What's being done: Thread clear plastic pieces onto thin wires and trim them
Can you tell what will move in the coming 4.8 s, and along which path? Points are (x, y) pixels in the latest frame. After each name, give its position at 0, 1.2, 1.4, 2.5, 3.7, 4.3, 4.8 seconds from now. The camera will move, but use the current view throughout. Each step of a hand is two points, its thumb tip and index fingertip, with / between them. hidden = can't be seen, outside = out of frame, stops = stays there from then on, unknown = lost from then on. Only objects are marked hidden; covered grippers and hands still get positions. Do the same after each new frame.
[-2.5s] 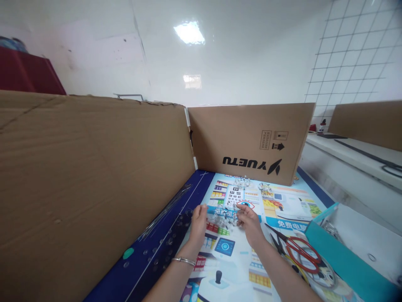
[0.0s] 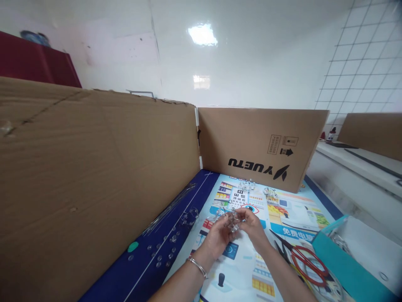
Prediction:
clear bead and wire ornament: (230, 221) (230, 223) (229, 223) (220, 220) stops
left hand: (229, 216)/(233, 214) (236, 225)/(233, 216) (235, 226)/(234, 216) (224, 214)/(225, 208) (221, 210)/(222, 210) (225, 215)/(225, 214) (220, 210)/(222, 213)
right hand: (239, 224)/(238, 213) (237, 220)/(236, 222) (236, 219)/(236, 220) (229, 228)/(225, 215) (227, 230)/(231, 212) (227, 232)/(229, 216) (225, 232)/(229, 215)

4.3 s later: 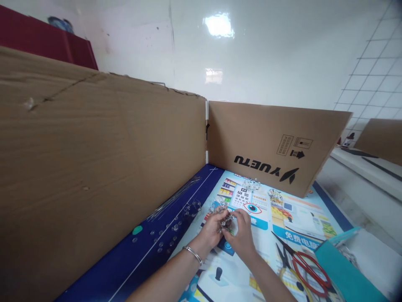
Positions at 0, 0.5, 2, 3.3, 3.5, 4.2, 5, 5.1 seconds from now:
clear bead and wire ornament: (224, 220) (223, 218) (234, 195) (218, 177) (221, 178) (225, 184) (240, 198) (242, 199)
left hand: (228, 211)/(228, 210) (223, 205)/(224, 209) (241, 225)/(246, 212) (198, 192)/(205, 182) (202, 194)/(205, 180) (205, 194)/(206, 185) (221, 200)/(220, 188) (223, 204)/(223, 194)
right hand: (228, 228)/(231, 212) (226, 228)/(231, 211) (244, 190)/(240, 185) (236, 158)/(231, 153) (241, 159)/(236, 154) (243, 174)/(238, 166) (258, 198)/(256, 191) (260, 199)/(259, 192)

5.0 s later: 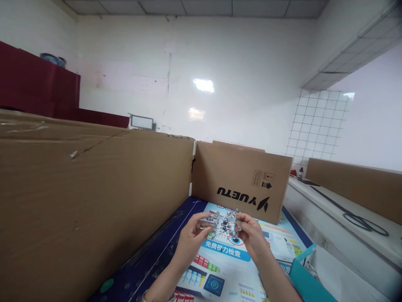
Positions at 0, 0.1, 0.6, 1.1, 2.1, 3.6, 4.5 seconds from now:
clear bead and wire ornament: (225, 224) (227, 225) (225, 233) (222, 232) (223, 234) (224, 237) (219, 246)
left hand: (211, 227)/(210, 216) (213, 230)/(212, 222) (212, 234)/(211, 231) (211, 234)/(210, 233) (213, 236)/(212, 234) (213, 240)/(211, 236) (212, 244)/(209, 241)
right hand: (239, 222)/(237, 217) (241, 223)/(239, 218) (235, 230)/(232, 224) (234, 237)/(232, 227) (234, 235)/(233, 227) (237, 240)/(235, 233) (232, 247)/(229, 239)

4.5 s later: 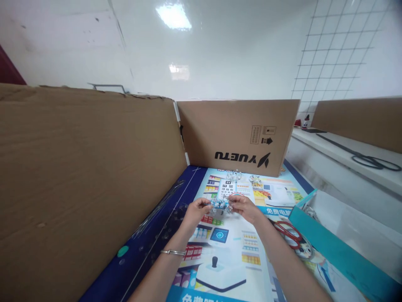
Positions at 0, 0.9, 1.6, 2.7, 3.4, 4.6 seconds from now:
clear bead and wire ornament: (220, 206) (222, 207) (220, 206) (220, 207) (219, 209) (206, 206)
right hand: (234, 205)/(230, 199) (238, 207)/(236, 201) (236, 206)/(233, 202) (232, 211)/(230, 204) (234, 206)/(233, 201) (231, 196)/(229, 195)

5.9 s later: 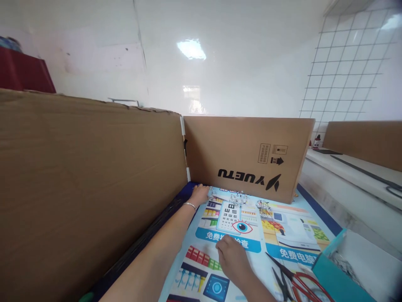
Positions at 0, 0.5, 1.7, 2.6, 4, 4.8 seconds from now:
clear bead and wire ornament: (211, 193) (209, 197) (219, 195) stops
clear bead and wire ornament: (238, 199) (238, 199) (238, 199) (239, 200) (229, 231) (228, 229)
left hand: (211, 196)/(211, 192) (208, 199)/(208, 195) (216, 191)/(216, 187) (239, 205)/(235, 199) (221, 233)/(221, 219) (214, 225)/(220, 220)
right hand: (223, 250)/(218, 251) (223, 249)/(218, 251) (223, 250)/(218, 251) (230, 240)/(224, 240) (240, 230)/(239, 224) (241, 233)/(240, 227)

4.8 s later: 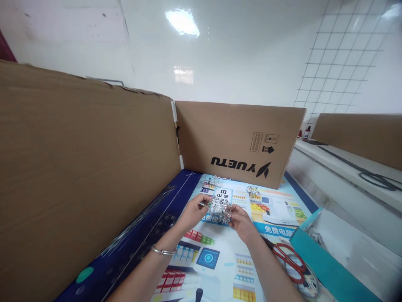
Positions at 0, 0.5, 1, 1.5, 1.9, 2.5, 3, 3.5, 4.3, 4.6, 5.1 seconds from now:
clear bead and wire ornament: (219, 210) (220, 210) (219, 207) (219, 210) (220, 214) (220, 215) (224, 215) (223, 216) (229, 212) (228, 214) (226, 203)
right hand: (230, 213)/(230, 209) (231, 214)/(226, 205) (234, 211)/(230, 201) (233, 212)/(233, 204) (229, 210)/(226, 207) (226, 210)/(222, 210) (232, 209)/(230, 205) (231, 213)/(229, 209) (235, 209)/(233, 205) (235, 210)/(234, 206) (238, 208)/(236, 204)

